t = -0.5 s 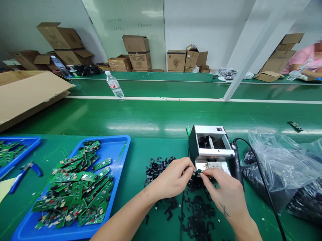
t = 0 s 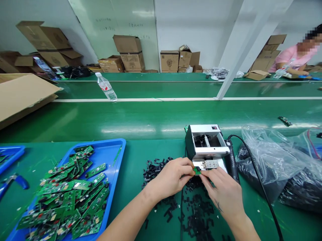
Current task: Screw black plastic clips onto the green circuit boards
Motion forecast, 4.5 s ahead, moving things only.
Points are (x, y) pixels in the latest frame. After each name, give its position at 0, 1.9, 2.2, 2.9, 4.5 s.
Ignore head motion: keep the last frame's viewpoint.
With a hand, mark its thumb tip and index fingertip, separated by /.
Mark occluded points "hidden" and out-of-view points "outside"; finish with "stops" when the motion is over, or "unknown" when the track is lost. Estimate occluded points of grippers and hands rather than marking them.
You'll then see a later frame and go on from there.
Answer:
black electric screwdriver: (232, 162) (259, 162) (254, 160) (235, 142) (249, 166)
right hand: (202, 176)/(201, 177) (308, 189)/(230, 156) outside/(235, 151) (286, 157)/(209, 143) outside/(236, 154)

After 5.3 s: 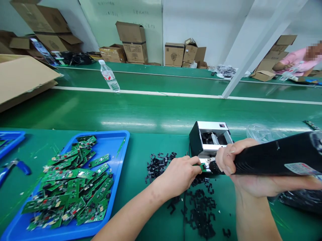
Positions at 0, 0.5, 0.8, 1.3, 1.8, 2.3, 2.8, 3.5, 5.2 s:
green circuit board: (202, 167) (202, 167) (195, 165) (188, 159) (193, 160) (195, 163) (197, 169) (198, 167) (198, 165)
black electric screwdriver: (272, 157) (276, 155) (278, 157) (232, 173) (234, 172) (234, 172) (234, 172) (234, 172) (293, 164)
black plastic clip: hidden hidden hidden hidden hidden (204, 197) (206, 172) (204, 169) hidden
left hand: (196, 173)/(198, 175) (197, 172)/(198, 175) (198, 167)/(199, 164) (197, 163)/(191, 163) (198, 165)/(195, 166) (194, 164)/(195, 166) (195, 171)/(198, 170) (196, 168)/(199, 171) (190, 170)/(195, 173)
right hand: outside/(233, 157) outside/(239, 148) (299, 154)/(264, 146) (230, 157)/(232, 157) (206, 202)/(200, 200) (207, 199)/(203, 200) (210, 171)/(209, 173) (207, 171)/(205, 172) outside/(267, 150)

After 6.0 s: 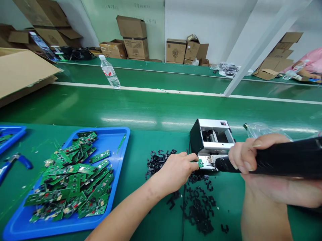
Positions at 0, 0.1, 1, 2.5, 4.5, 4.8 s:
green circuit board: (199, 163) (198, 163) (199, 164) (200, 163) (182, 122) (182, 122)
black electric screwdriver: (277, 159) (270, 144) (260, 142) (279, 157) (232, 167) (233, 168)
left hand: (192, 168)/(193, 172) (192, 168)/(194, 172) (192, 169)/(194, 172) (192, 168)/(193, 171) (163, 128)/(166, 117) (115, 147)/(119, 143)
right hand: outside/(257, 147) outside/(240, 140) (314, 166)/(224, 141) outside/(254, 146) (225, 150)/(226, 155) (228, 152)/(230, 151)

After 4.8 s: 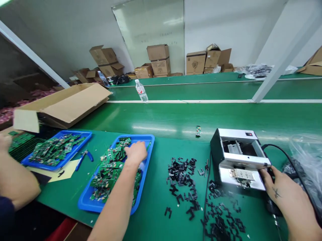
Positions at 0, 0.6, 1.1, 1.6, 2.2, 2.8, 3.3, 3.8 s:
green circuit board: hidden hidden (189, 146) (203, 165) (211, 175) (211, 174) (212, 175) (220, 176)
black plastic clip: hidden hidden hidden (203, 192) (222, 182) (222, 181) (223, 180) (226, 178)
left hand: (143, 151)/(146, 148) (143, 144)/(143, 146) (192, 145)/(190, 144) (203, 168)/(206, 166) (208, 176)/(211, 175) (208, 175)/(211, 174) (210, 176)/(213, 176) (216, 177)/(219, 182)
right hand: (262, 168)/(266, 169) (224, 184)/(221, 179) (195, 193)/(195, 194) (208, 195)/(200, 192) (223, 181)/(223, 185) (224, 181)/(224, 187) (224, 180)/(224, 186) (231, 184)/(227, 184)

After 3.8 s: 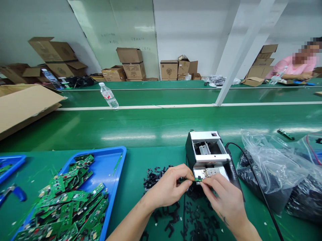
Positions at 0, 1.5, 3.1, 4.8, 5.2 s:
black electric screwdriver: (235, 175) (297, 180) hidden (246, 174) (247, 173)
left hand: (192, 181)/(194, 185) (188, 185)/(190, 192) (193, 186)/(194, 190) stops
right hand: (205, 184)/(201, 184) outside/(265, 146) unknown

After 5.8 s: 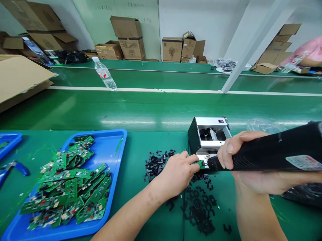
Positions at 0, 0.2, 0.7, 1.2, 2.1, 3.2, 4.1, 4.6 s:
green circuit board: (200, 164) (200, 164) (201, 163) (184, 155) (187, 157) (192, 170) (196, 169) (197, 167)
black electric screwdriver: (272, 153) (272, 152) (274, 151) (260, 155) (239, 161) stops
black plastic clip: hidden hidden hidden hidden hidden (206, 176) (203, 171) (203, 168)
left hand: (194, 169)/(194, 173) (194, 169)/(194, 174) (196, 166)/(198, 169) (195, 158)/(189, 157) (196, 159)/(193, 161) (199, 173)/(197, 171) (200, 172)/(199, 173) (196, 169)/(200, 173)
right hand: outside/(239, 142) outside/(237, 144) outside/(275, 126) unknown

